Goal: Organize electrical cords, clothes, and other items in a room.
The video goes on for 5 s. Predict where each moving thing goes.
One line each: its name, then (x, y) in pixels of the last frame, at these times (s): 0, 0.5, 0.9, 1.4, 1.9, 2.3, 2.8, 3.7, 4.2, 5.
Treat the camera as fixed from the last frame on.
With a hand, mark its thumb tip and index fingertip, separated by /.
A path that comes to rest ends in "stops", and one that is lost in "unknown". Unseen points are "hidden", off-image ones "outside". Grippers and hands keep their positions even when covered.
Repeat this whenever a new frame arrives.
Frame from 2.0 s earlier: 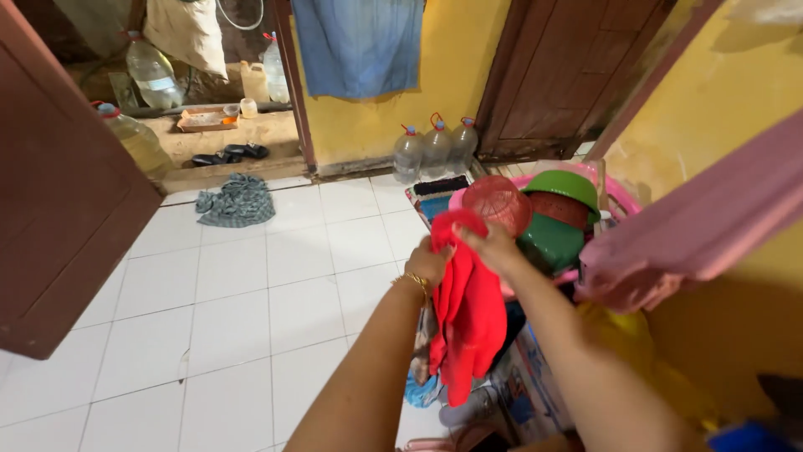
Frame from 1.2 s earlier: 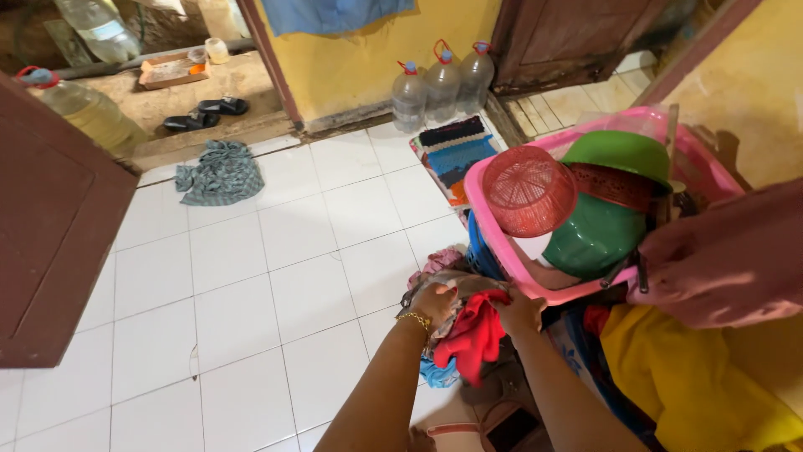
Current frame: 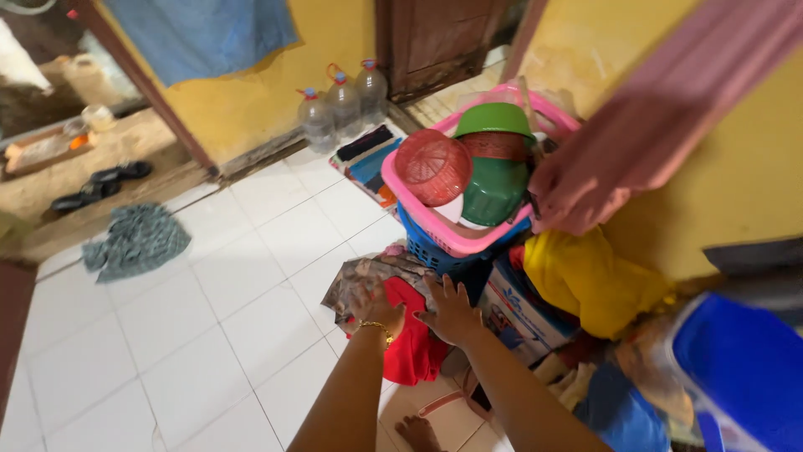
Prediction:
left hand: (406, 306)/(375, 274) (438, 357)/(416, 303) outside/(542, 382) outside outside outside outside unknown
right hand: (416, 317)/(426, 276) (436, 381)/(475, 341) outside outside outside outside outside unknown

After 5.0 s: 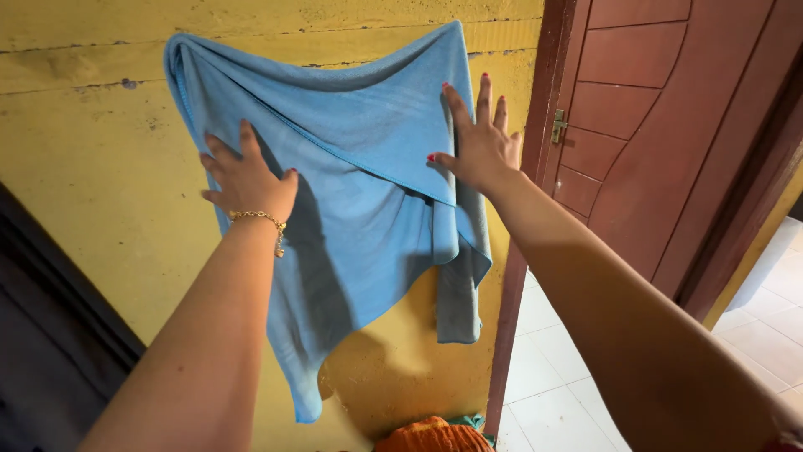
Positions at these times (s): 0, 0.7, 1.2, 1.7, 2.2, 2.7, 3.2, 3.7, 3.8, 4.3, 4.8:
light blue towel: (345, 195) (348, 191) (328, 154) (335, 277) (353, 345) (378, 365) (373, 300) (347, 307) (345, 321) (327, 320) (356, 300)
left hand: (294, 174)/(240, 123) (234, 125)/(165, 101) (142, 80)/(124, 57) (109, 203)/(86, 199) (207, 186)/(200, 194) (360, 196)/(351, 181) (228, 115)/(231, 127) (163, 176)/(130, 167) (155, 183)/(137, 168) (159, 228)/(92, 183) (117, 212)/(119, 234)
right hand: (432, 164)/(447, 82) (446, 83)/(461, 8) outside (460, 187)/(457, 173) (458, 220)/(450, 214) (383, 218)/(389, 187) (450, 229)/(446, 216) (475, 215)/(470, 198) (491, 208)/(485, 194) (519, 165)/(526, 166) (535, 132)/(532, 149)

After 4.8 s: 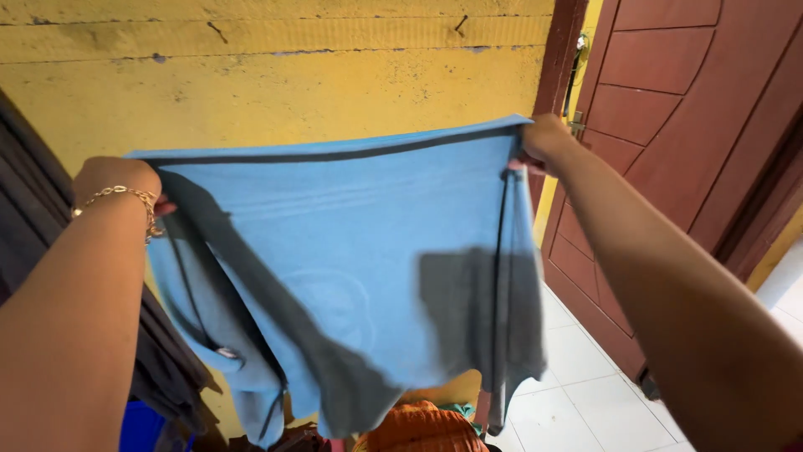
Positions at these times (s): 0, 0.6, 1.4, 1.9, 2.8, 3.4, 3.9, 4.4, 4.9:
light blue towel: (345, 270) (305, 198) (321, 161) (335, 164) (361, 183) stops
left hand: (141, 175)/(141, 194) (203, 109)/(100, 27) (201, 41)/(185, 8) (206, 27)/(204, 45) (290, 229)/(239, 208) (196, 283)/(129, 259) outside outside outside
right hand: (526, 128)/(523, 144) (472, 31)/(473, 18) (454, 38)/outside (460, 59)/(470, 37) (427, 237)/(452, 177) (273, 281)/(281, 209) (41, 347)/(55, 245) outside outside

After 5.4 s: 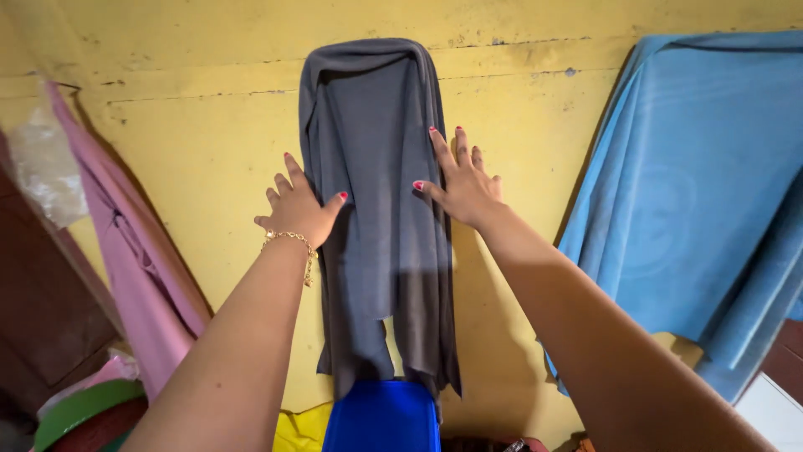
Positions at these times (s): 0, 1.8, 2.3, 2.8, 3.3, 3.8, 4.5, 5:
dark gray towel: (379, 213) (317, 237) (278, 225) (287, 338) (301, 419) (279, 340) (285, 287) (253, 196)
right hand: (417, 189)/(435, 132) (494, 119)/(516, 119) (535, 30)/(511, 35) (554, 203)/(568, 151) (573, 224)/(594, 196) (595, 148)/(627, 143) (530, 76)/(540, 69) (464, 45)/(484, 18)

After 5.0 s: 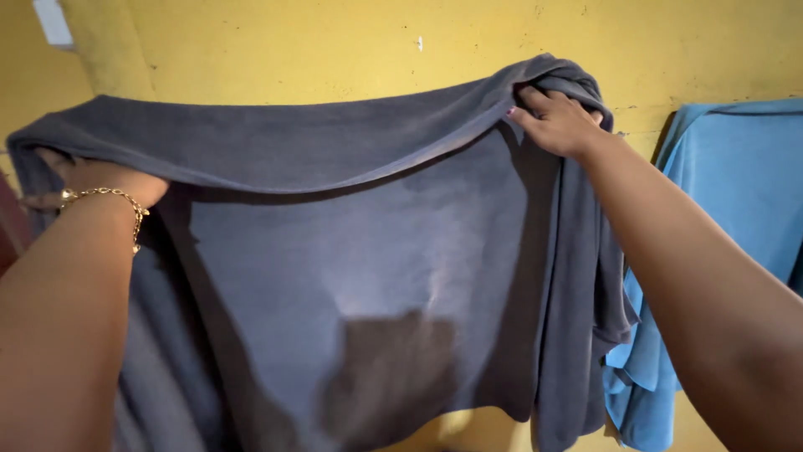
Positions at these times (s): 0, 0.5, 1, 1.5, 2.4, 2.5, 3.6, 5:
dark gray towel: (351, 257) (351, 237) (347, 268) (317, 297) (317, 297) (317, 297) (317, 297) hidden
left hand: (191, 132)/(107, 96) (180, 160)/(152, 138) (179, 220)/(154, 203) (278, 376)/(249, 336) outside/(382, 414) outside/(391, 420) outside outside
right hand: (513, 112)/(523, 89) (499, 124)/(514, 105) (495, 210)/(513, 163) (484, 303)/(505, 253) outside/(452, 419) outside/(454, 429) outside outside

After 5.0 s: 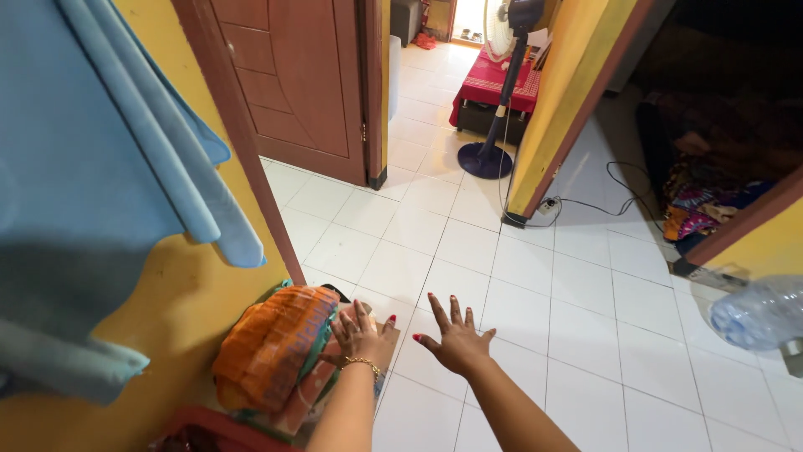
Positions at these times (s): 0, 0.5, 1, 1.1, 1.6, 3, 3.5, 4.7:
left hand: (393, 318)/(355, 300) (398, 245)/(359, 236) (432, 170)/(398, 168) (432, 164)/(397, 163) (421, 113)/(393, 114) (441, 51)/(420, 53) (430, 28)/(411, 30) (451, 8)/(437, 11)
right hand: (413, 338)/(430, 296) (411, 258)/(422, 228) (441, 171)/(451, 149) (441, 164)/(451, 142) (434, 119)/(445, 103) (443, 53)/(453, 45) (431, 28)/(441, 21) (455, 13)/(468, 11)

